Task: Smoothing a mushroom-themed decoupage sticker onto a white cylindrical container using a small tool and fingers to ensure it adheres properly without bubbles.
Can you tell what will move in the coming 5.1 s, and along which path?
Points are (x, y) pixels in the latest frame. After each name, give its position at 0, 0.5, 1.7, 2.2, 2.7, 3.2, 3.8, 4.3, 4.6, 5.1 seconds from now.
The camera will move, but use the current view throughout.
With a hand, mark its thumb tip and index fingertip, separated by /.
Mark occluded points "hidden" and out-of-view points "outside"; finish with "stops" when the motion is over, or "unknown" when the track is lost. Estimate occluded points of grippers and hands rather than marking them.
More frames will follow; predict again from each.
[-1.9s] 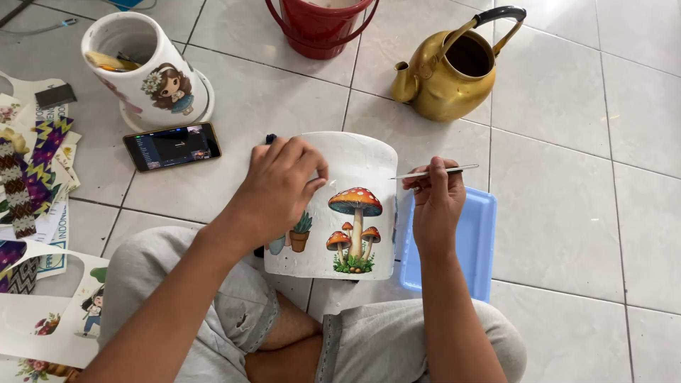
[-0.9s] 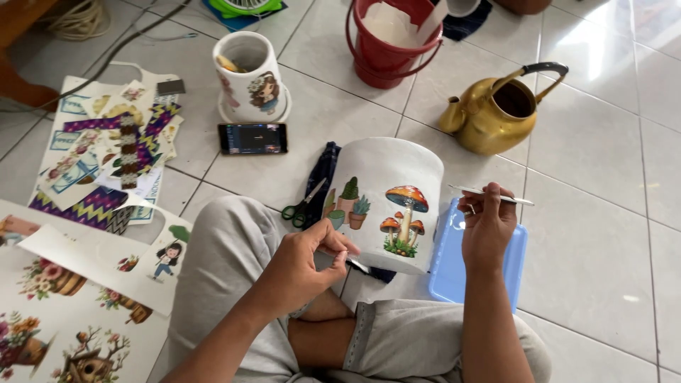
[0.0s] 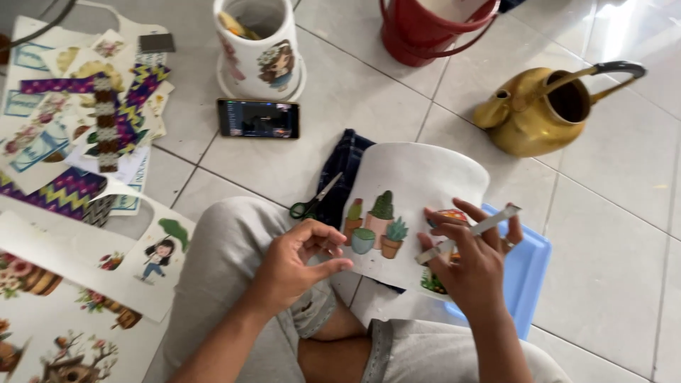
white cylindrical pot with mushroom sticker: (413, 217) (410, 215) (396, 226) (396, 226) (409, 226) (415, 215) (420, 214) (417, 214) stops
slim metal craft knife: (469, 233) (469, 232) (566, 192) (554, 193) (553, 195) (525, 274) (464, 270) (468, 267) (462, 267) (445, 266)
left hand: (349, 265)/(344, 239) (339, 253)/(341, 245) (483, 13)/(488, 13) outside/(433, 6) (352, 165)/(375, 138) (396, 291)/(410, 219) (410, 290)/(453, 213) (410, 290)/(457, 214) (410, 290)/(456, 214) (407, 291)/(450, 214)
right hand: (420, 235)/(432, 236) (423, 228)/(434, 227) (562, 176)/(558, 178) (543, 182)/(530, 175) (555, 181)/(537, 179) (524, 251)/(522, 247) (462, 256)/(465, 245) (466, 253)/(467, 241) (459, 253)/(464, 241) (441, 255)/(452, 244)

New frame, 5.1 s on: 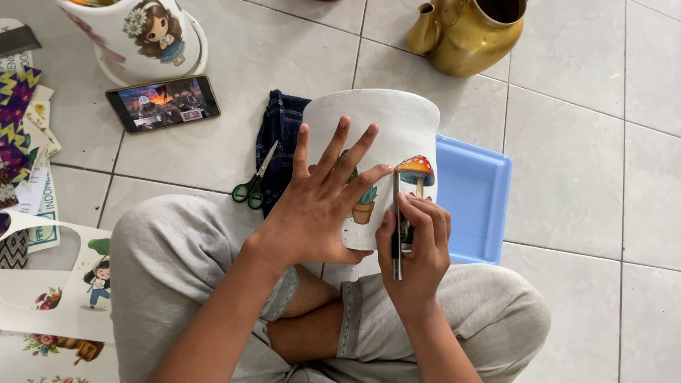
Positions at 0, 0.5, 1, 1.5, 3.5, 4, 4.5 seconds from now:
white cylindrical pot with mushroom sticker: (370, 170) (372, 171) (371, 171) (371, 172) (352, 205) (356, 186) (352, 176)
slim metal craft knife: (397, 224) (415, 228) (418, 223) (438, 216) (465, 204) (493, 187) (443, 175)
left hand: (371, 258)/(391, 168) (371, 257)/(388, 169) (383, 258)/(380, 159) (384, 253)/(389, 167) unknown
right hand: (391, 214)/(399, 199) (408, 221)/(407, 204) (410, 213)/(410, 202) (428, 206)/(432, 194) (479, 215)/(471, 202) (504, 188)/(492, 173) (410, 168)/(432, 155)

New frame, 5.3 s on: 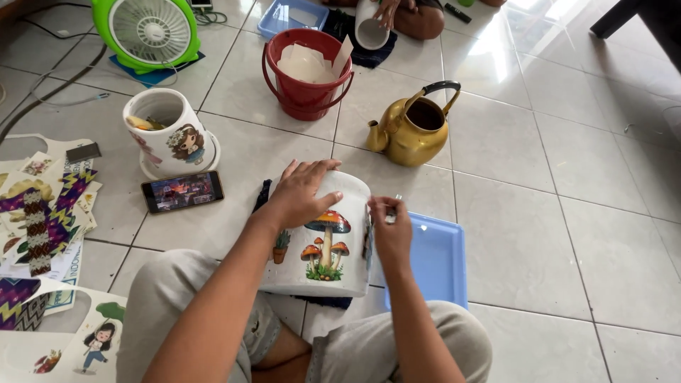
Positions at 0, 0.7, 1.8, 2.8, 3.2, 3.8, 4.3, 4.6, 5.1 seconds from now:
slim metal craft knife: (393, 211) (392, 218) (379, 204) (356, 215) (357, 214) (355, 213) (348, 218) stops
left hand: (340, 196)/(341, 164) (314, 184)/(317, 147) (309, 164)/(322, 162) (321, 279)/(308, 195) (320, 281)/(311, 196) (320, 281)/(310, 196) (326, 280)/(314, 198) stops
right hand: (373, 200)/(379, 201) (386, 206)/(380, 205) (372, 202)/(370, 187) (345, 216)/(341, 206) (345, 215)/(340, 207) (345, 215)/(340, 206) (341, 218)/(333, 210) stops

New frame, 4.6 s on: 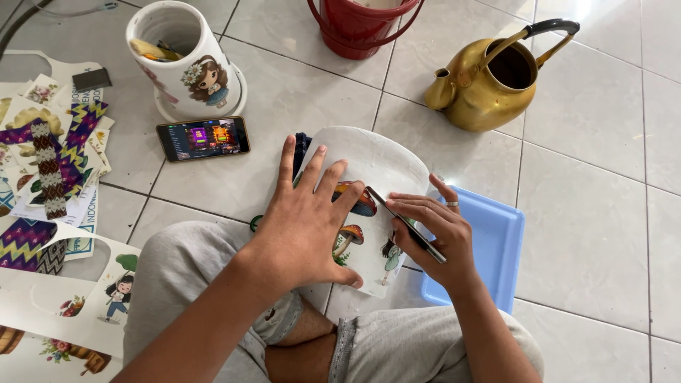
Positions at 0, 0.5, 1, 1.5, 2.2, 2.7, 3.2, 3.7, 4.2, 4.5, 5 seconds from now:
slim metal craft knife: (405, 224) (408, 228) (410, 231) (414, 235) (413, 248) (409, 256) (403, 265) (435, 250) (417, 232) (429, 239) (446, 261)
left hand: (363, 285)/(360, 182) (362, 283)/(359, 183) (360, 281)/(358, 182) (359, 280)/(358, 182) (360, 279)/(357, 184) (361, 281)/(358, 182) (362, 281)/(359, 180) (362, 282)/(361, 179) (366, 286)/(369, 176) (367, 285)/(371, 175) (372, 285)/(396, 202)
right hand: (394, 220)/(387, 213) (394, 225)/(389, 214) (395, 228)/(391, 219) (401, 231)/(395, 225) (399, 240)/(396, 233) (397, 248)/(397, 241) (392, 255)/(396, 247) (421, 242)/(421, 232) (405, 227)/(402, 217) (420, 238)/(415, 225) (437, 252)/(430, 247)

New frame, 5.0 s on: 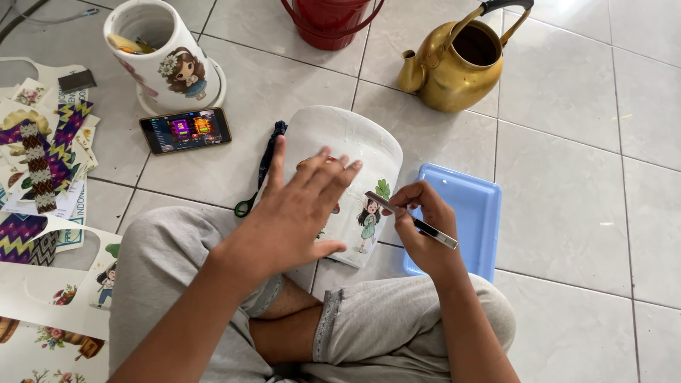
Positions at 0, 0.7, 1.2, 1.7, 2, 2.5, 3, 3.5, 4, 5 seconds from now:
white cylindrical pot with mushroom sticker: (336, 186) (329, 188) (329, 188) (329, 188) (329, 188) (329, 188) (331, 197) (350, 225) (344, 246) (309, 178)
slim metal craft knife: (412, 219) (454, 210) (453, 183) (426, 188) (409, 194) (449, 174) (455, 193) (481, 212) (512, 244) (426, 209)
left hand: (345, 248)/(358, 163) (354, 253)/(370, 247) (348, 174)/(367, 164) outside outside (355, 62)/(360, 66) (365, 126)/(361, 106) (338, 269)/(332, 201) (342, 337)/(318, 325) (324, 259)/(282, 160)
right hand: (404, 212)/(396, 207) (447, 203)/(435, 198) (444, 174)/(434, 167) (446, 188)/(434, 181) (437, 192)/(423, 190) (445, 158)/(442, 153) (450, 177)/(448, 175) (473, 201)/(477, 196) (495, 225)/(495, 209) (418, 198)/(405, 189)

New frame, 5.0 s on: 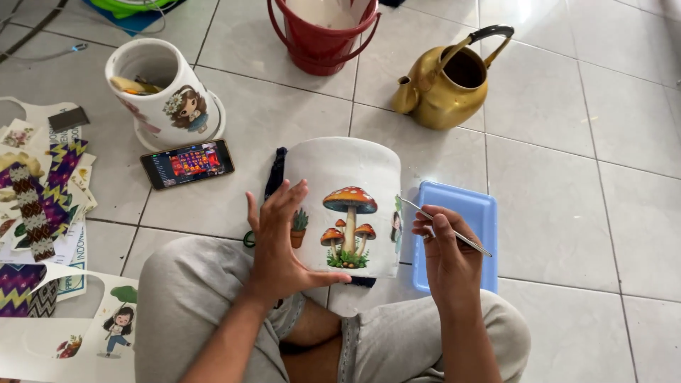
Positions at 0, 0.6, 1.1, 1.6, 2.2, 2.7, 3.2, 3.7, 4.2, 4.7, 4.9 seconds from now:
white cylindrical pot with mushroom sticker: (340, 206) (346, 197) (350, 195) (349, 192) stops
slim metal craft knife: (447, 227) (437, 226) (419, 230) (416, 227) (417, 224) (415, 222) (416, 218) (414, 217) (415, 215) (417, 210) (416, 209)
left hand: (353, 282)/(309, 190) (361, 296)/(351, 217) (368, 273)/(359, 224) (366, 269)/(358, 223) (365, 268)/(357, 223) (359, 269)/(353, 222) stops
right hand: (439, 217)/(424, 208) (430, 218)/(423, 218) (404, 225)/(405, 224) (400, 222)/(402, 223) (401, 219)/(402, 222) (400, 218)/(401, 219) (401, 217)/(403, 218) (400, 215)/(402, 217) (404, 213)/(404, 215) (406, 210)/(406, 211) (408, 208)/(406, 210)

